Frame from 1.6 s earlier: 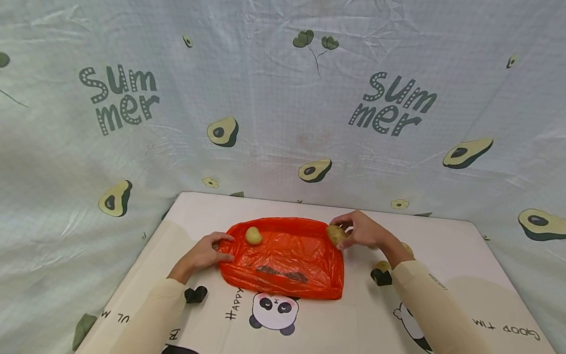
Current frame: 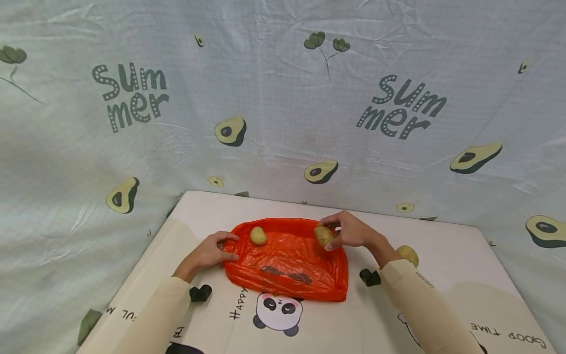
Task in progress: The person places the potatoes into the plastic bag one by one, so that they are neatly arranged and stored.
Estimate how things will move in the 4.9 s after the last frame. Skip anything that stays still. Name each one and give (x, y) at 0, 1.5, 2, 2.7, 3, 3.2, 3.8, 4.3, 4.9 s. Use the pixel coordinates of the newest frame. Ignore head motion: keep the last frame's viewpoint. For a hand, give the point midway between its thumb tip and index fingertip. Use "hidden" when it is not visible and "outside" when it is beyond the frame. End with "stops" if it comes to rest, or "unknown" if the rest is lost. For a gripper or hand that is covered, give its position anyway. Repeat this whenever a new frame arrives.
brownish mottled potato: (324, 236) (310, 232) (305, 232) (298, 234) (296, 234) (293, 234) (289, 234) (286, 234) (282, 235)
right hand: (316, 238) (303, 234) (298, 235) (290, 236) (287, 237) (286, 236) (281, 237) (277, 236) (273, 237)

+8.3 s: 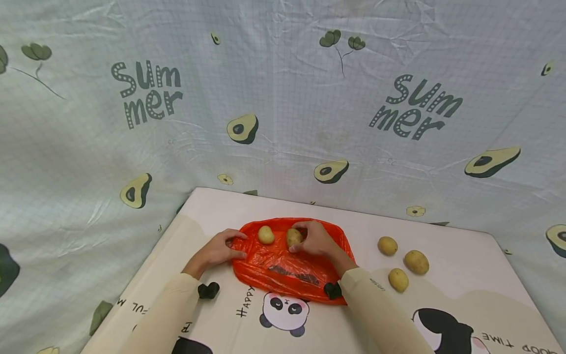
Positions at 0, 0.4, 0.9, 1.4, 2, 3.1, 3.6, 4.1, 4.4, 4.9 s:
right hand: (285, 239) (286, 238) (287, 238) (292, 238) (309, 238) (344, 248) (361, 256) (376, 265) (384, 269) (393, 275)

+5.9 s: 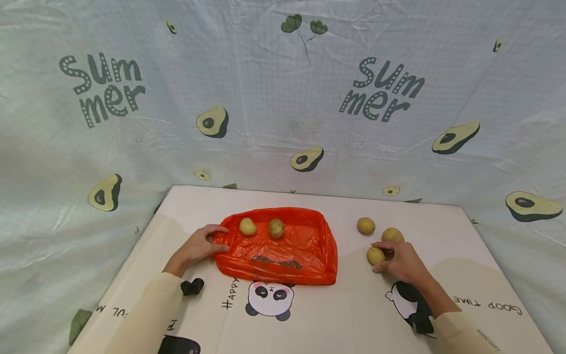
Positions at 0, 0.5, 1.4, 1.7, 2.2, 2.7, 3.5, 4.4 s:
smooth yellow potato: (376, 257) (376, 257) (369, 255) (366, 253) (359, 248) (353, 244) (343, 239) (331, 235)
right hand: (369, 258) (369, 258) (362, 256) (359, 254) (353, 249) (346, 245) (336, 240) (324, 236)

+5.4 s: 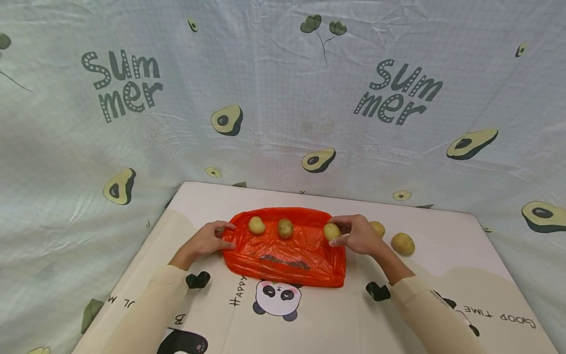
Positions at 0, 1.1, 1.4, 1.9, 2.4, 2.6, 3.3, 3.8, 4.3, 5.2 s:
smooth yellow potato: (332, 232) (322, 229) (320, 229) (317, 228) (313, 229) (313, 228) (312, 229) (311, 230) (311, 231) (311, 234)
right hand: (324, 233) (314, 230) (312, 229) (309, 228) (305, 229) (305, 229) (304, 229) (303, 229) (303, 231) (305, 234)

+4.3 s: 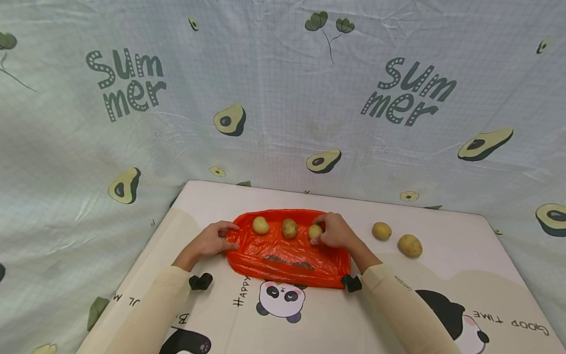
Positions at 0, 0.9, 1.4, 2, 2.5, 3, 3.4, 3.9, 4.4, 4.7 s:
right hand: (307, 232) (309, 236) (317, 231) (340, 229) (357, 230) (372, 232) (382, 234) (399, 238) (405, 247) (405, 249)

